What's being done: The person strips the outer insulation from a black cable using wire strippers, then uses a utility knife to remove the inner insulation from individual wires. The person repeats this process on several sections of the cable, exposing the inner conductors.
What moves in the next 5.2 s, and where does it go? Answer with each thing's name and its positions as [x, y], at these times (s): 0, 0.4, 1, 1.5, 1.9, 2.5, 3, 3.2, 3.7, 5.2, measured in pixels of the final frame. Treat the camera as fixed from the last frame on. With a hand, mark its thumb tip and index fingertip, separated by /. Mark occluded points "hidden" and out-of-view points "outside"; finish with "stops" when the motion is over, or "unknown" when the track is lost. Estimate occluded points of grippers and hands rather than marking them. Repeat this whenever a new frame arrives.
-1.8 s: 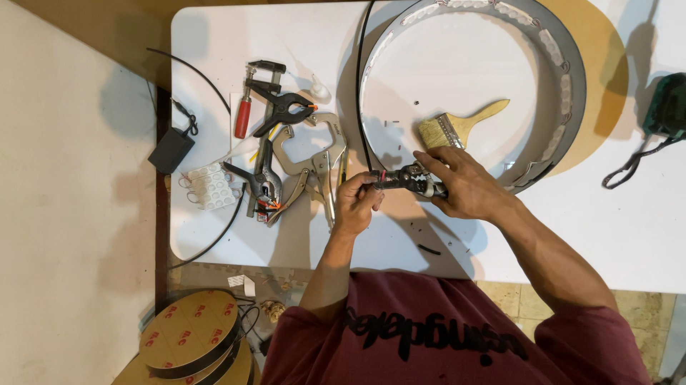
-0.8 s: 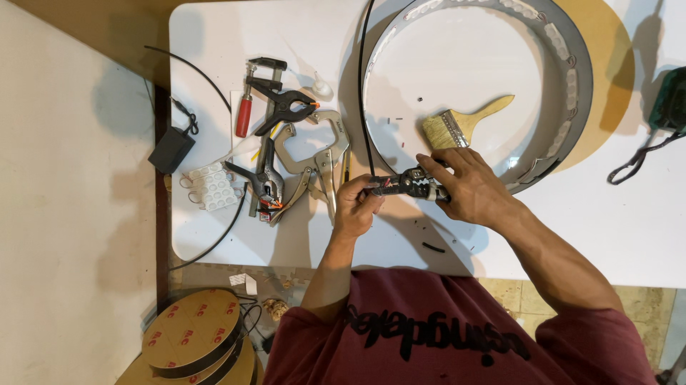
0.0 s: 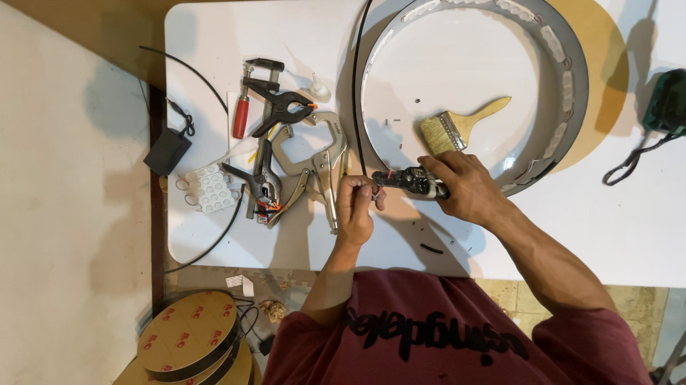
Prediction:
black and grey wire strippers: [413, 181] [408, 182] [413, 178] [435, 140] [430, 135] [423, 141] [428, 137] stops
long black cable: [355, 120] [336, 118] [357, 118] [364, 115] [357, 111] [362, 119] [362, 117] [362, 117] [363, 120] [380, 130]
left hand: [367, 187]/[370, 191] [391, 181]/[375, 185] [399, 176]/[379, 188] [400, 177]/[376, 180] [369, 183]/[380, 173] [381, 181]/[388, 181] [388, 177]/[388, 192] [377, 176]/[380, 183] [390, 187]/[384, 191] [432, 193]/[426, 203]
right hand: [433, 185]/[422, 162] [425, 196]/[412, 172] [430, 192]/[422, 172] [442, 169]/[451, 137] [432, 158]/[449, 131] [401, 155]/[408, 130] [384, 173]/[381, 173] [389, 168]/[386, 172] [399, 179]/[390, 178] [429, 193]/[426, 194]

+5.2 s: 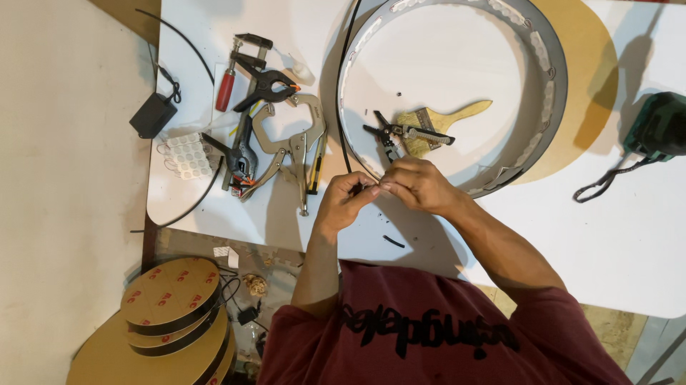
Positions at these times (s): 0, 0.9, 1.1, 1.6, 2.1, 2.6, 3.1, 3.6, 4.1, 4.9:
right hand: [381, 185]/[380, 186] [380, 177]/[394, 192] [384, 167]/[391, 190] [378, 175]/[380, 185] [372, 176]/[376, 184] [378, 175]/[371, 168] [371, 180]/[374, 177] [383, 169]/[379, 168] [376, 179]/[383, 189] [382, 176]/[389, 186]

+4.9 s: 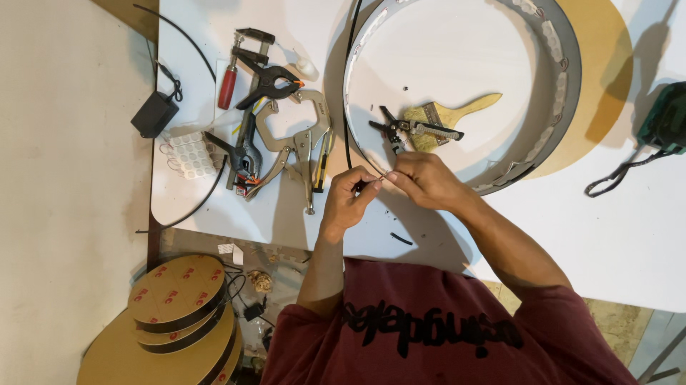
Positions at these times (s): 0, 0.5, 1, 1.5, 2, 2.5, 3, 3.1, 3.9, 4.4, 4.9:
long black cable: [345, 115] [345, 117] [348, 117] [345, 120] [337, 128] [294, 177] [322, 155] [322, 150] [328, 149] [340, 152] [333, 143]
thin yellow tube: [258, 104] [258, 104] [258, 104] [258, 104] [258, 104] [258, 104] [258, 104] [258, 104] [258, 104] [216, 102] [261, 130]
left hand: [379, 181]/[374, 188] [380, 182]/[376, 190] [383, 185]/[378, 190] [383, 183]/[380, 191] [347, 191]/[340, 199] [183, 182]/[190, 178] [350, 204]/[357, 196] [335, 207]/[345, 205] [236, 132]/[239, 130] [227, 128]/[229, 121] [269, 180]/[273, 177]
right hand: [390, 174]/[396, 184] [385, 183]/[387, 185] [391, 184]/[383, 180] [386, 180]/[387, 179] [359, 208]/[350, 173] [311, 263]/[315, 284] [314, 191]/[317, 206] [314, 197]/[324, 191] [310, 220]/[314, 180] [323, 226]/[320, 194] [313, 199]/[312, 181]

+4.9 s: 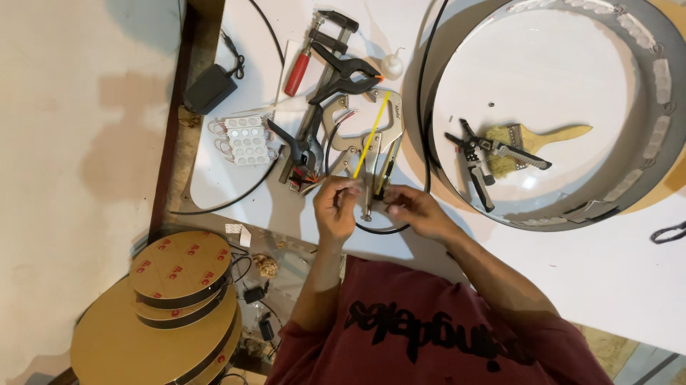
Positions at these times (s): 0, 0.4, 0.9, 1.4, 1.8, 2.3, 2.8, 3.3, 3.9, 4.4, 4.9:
thin yellow tube: [371, 137] [438, 191] [388, 207] [365, 198] [376, 194] [399, 200] [411, 210] [426, 238] [442, 236] [429, 220] [429, 223]
yellow and black utility knife: [386, 171] [386, 171] [386, 171] [393, 170] [421, 179] [429, 185] [440, 197] [452, 200] [473, 192] [473, 198] [468, 200]
left hand: [353, 186]/[359, 184] [410, 232]/[411, 211] [369, 205]/[383, 218] [356, 173]/[364, 175] [369, 170]/[376, 172] [396, 178]/[400, 184] [403, 190]/[406, 198] [417, 182]/[419, 198] [437, 191]/[439, 195] [430, 193]/[437, 190] [431, 190]/[433, 187]
right hand: [389, 210]/[384, 189] [425, 173]/[416, 184] [393, 189]/[391, 209] [388, 176]/[404, 159] [422, 193]/[417, 183] [447, 195]/[437, 180] [458, 204]/[445, 190] [470, 206]/[461, 194] [494, 194]/[484, 182] [482, 204]/[474, 188] [474, 206]/[465, 189]

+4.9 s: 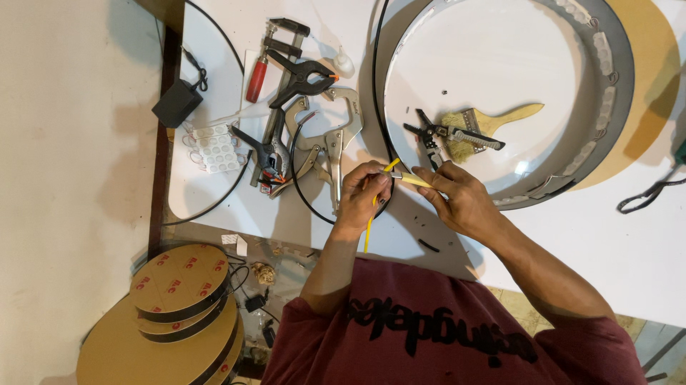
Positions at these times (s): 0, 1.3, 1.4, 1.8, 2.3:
yellow and black utility knife: [416, 182] [406, 174] [409, 170] [416, 158] [444, 135]
left hand: [384, 176]/[385, 173] [376, 158]/[380, 164] [384, 158]/[380, 165] [387, 162]/[390, 180] [386, 177]/[383, 195]
right hand: [423, 187]/[413, 172] [419, 177]/[416, 164] [421, 172]/[418, 159] [429, 159]/[422, 143] [459, 140]/[454, 124]

